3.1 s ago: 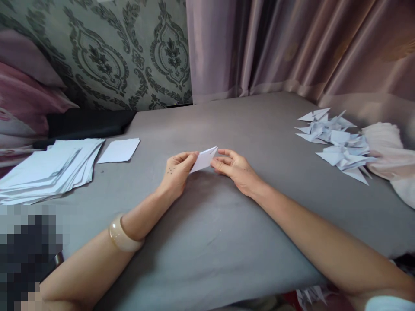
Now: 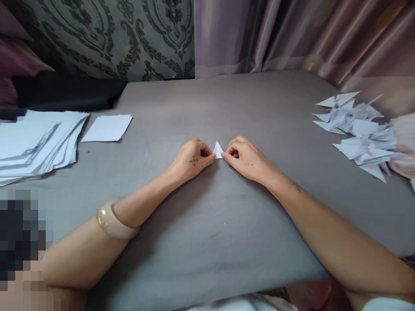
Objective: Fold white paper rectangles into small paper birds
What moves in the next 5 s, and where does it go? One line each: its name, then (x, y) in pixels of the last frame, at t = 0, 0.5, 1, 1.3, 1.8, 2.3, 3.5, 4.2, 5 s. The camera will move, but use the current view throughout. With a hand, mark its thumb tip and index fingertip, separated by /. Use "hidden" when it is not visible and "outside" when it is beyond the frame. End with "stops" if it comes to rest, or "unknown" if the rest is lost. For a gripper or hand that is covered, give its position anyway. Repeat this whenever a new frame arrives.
folded white paper bird: (218, 151) (218, 152) (218, 150) (218, 151) (218, 152) (219, 152) (212, 157) stops
left hand: (214, 156)/(210, 159) (212, 155)/(212, 155) (211, 165)/(216, 164) (207, 164)/(213, 165) (199, 157)/(212, 159) (203, 158)/(215, 158) (209, 157)/(208, 160) (194, 152)/(203, 146) (210, 157)/(212, 150)
right hand: (224, 154)/(229, 160) (225, 154)/(229, 157) (228, 161)/(222, 164) (228, 161)/(222, 163) (233, 160)/(222, 162) (232, 157)/(222, 159) (217, 159)/(214, 157) (223, 159)/(215, 154) (224, 156)/(221, 154)

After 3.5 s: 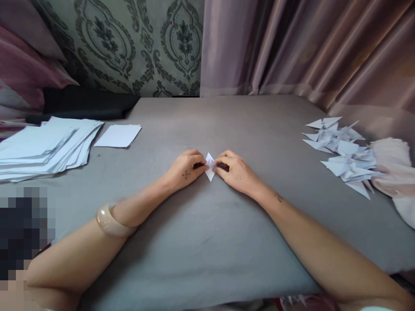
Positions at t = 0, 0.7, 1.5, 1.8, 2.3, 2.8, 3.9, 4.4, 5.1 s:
left hand: (207, 166)/(206, 169) (193, 161)/(202, 156) (208, 166)/(210, 160) (210, 165)/(211, 165) (210, 164)/(210, 167) (209, 163)/(212, 165) (209, 165)/(212, 166) (210, 164)/(211, 166) (212, 164)/(213, 167)
right hand: (214, 168)/(212, 166) (220, 169)/(213, 164) (220, 166)/(218, 164) (220, 166)/(216, 164) (218, 166)/(214, 164) (210, 159)/(211, 164) (212, 159)/(214, 166) (210, 161)/(219, 168) (213, 164)/(222, 166)

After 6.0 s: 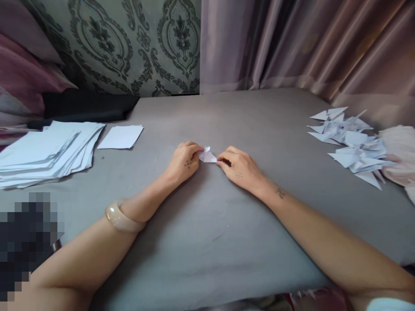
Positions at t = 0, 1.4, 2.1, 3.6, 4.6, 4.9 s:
left hand: (195, 154)/(205, 153) (212, 157)/(213, 155) (211, 156)/(214, 157) (210, 158)/(216, 159) (213, 156)/(217, 156) (214, 156)/(216, 157)
right hand: (219, 162)/(217, 163) (218, 158)/(216, 157) (221, 158)/(213, 156) (212, 152)/(215, 159) (215, 155)/(217, 156) (216, 156)/(219, 157)

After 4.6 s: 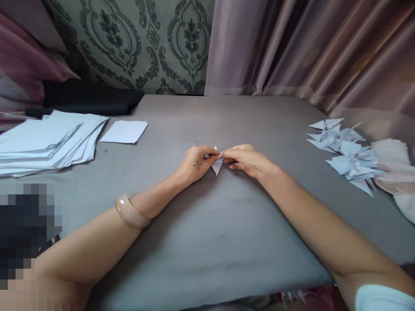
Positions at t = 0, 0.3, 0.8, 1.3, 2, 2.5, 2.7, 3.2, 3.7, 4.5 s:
left hand: (219, 156)/(222, 157) (220, 156)/(221, 157) (220, 154)/(221, 157) (219, 154)/(221, 155) (219, 153)/(221, 155) (221, 156)/(220, 154) (221, 155)/(220, 156) (221, 154)/(221, 156) (221, 154)/(221, 156) (213, 158)/(212, 146)

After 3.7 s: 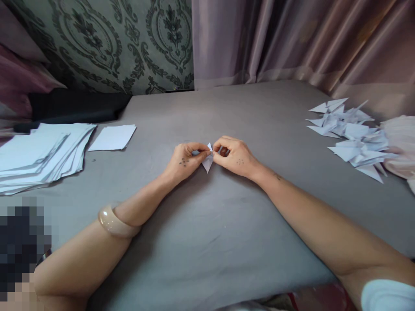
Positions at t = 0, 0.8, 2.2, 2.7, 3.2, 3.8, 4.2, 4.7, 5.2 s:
folded white paper bird: (208, 159) (207, 155) (204, 150) (252, 103) stops
left hand: (211, 152)/(211, 154) (204, 156)/(203, 144) (191, 148)/(193, 150) (190, 144)/(192, 148) (189, 145)/(192, 149) (188, 146)/(190, 148) (168, 142)/(168, 144) (101, 133)/(99, 133) (133, 142)/(120, 141)
right hand: (215, 155)/(215, 155) (219, 157)/(212, 157) (212, 148)/(212, 151) (253, 103)/(259, 101) (252, 102)/(259, 100) (227, 143)/(225, 140) (228, 148)/(224, 146) stops

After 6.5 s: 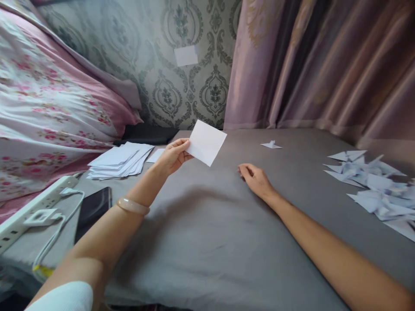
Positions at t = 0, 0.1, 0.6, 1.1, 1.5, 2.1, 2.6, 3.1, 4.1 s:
small white paper sheet: (206, 143) (216, 151) (226, 169) (226, 176) (225, 180) stops
left hand: (191, 141)/(191, 143) (202, 149)/(202, 150) (216, 170)/(214, 163) (214, 182)/(218, 182) (218, 185)/(216, 186) (217, 181)/(211, 187) (213, 178)/(211, 186) stops
right hand: (242, 166)/(237, 169) (249, 160)/(236, 168) (239, 172)/(232, 169) (237, 185)/(230, 186) (236, 184)/(234, 188) (236, 182)/(241, 188) stops

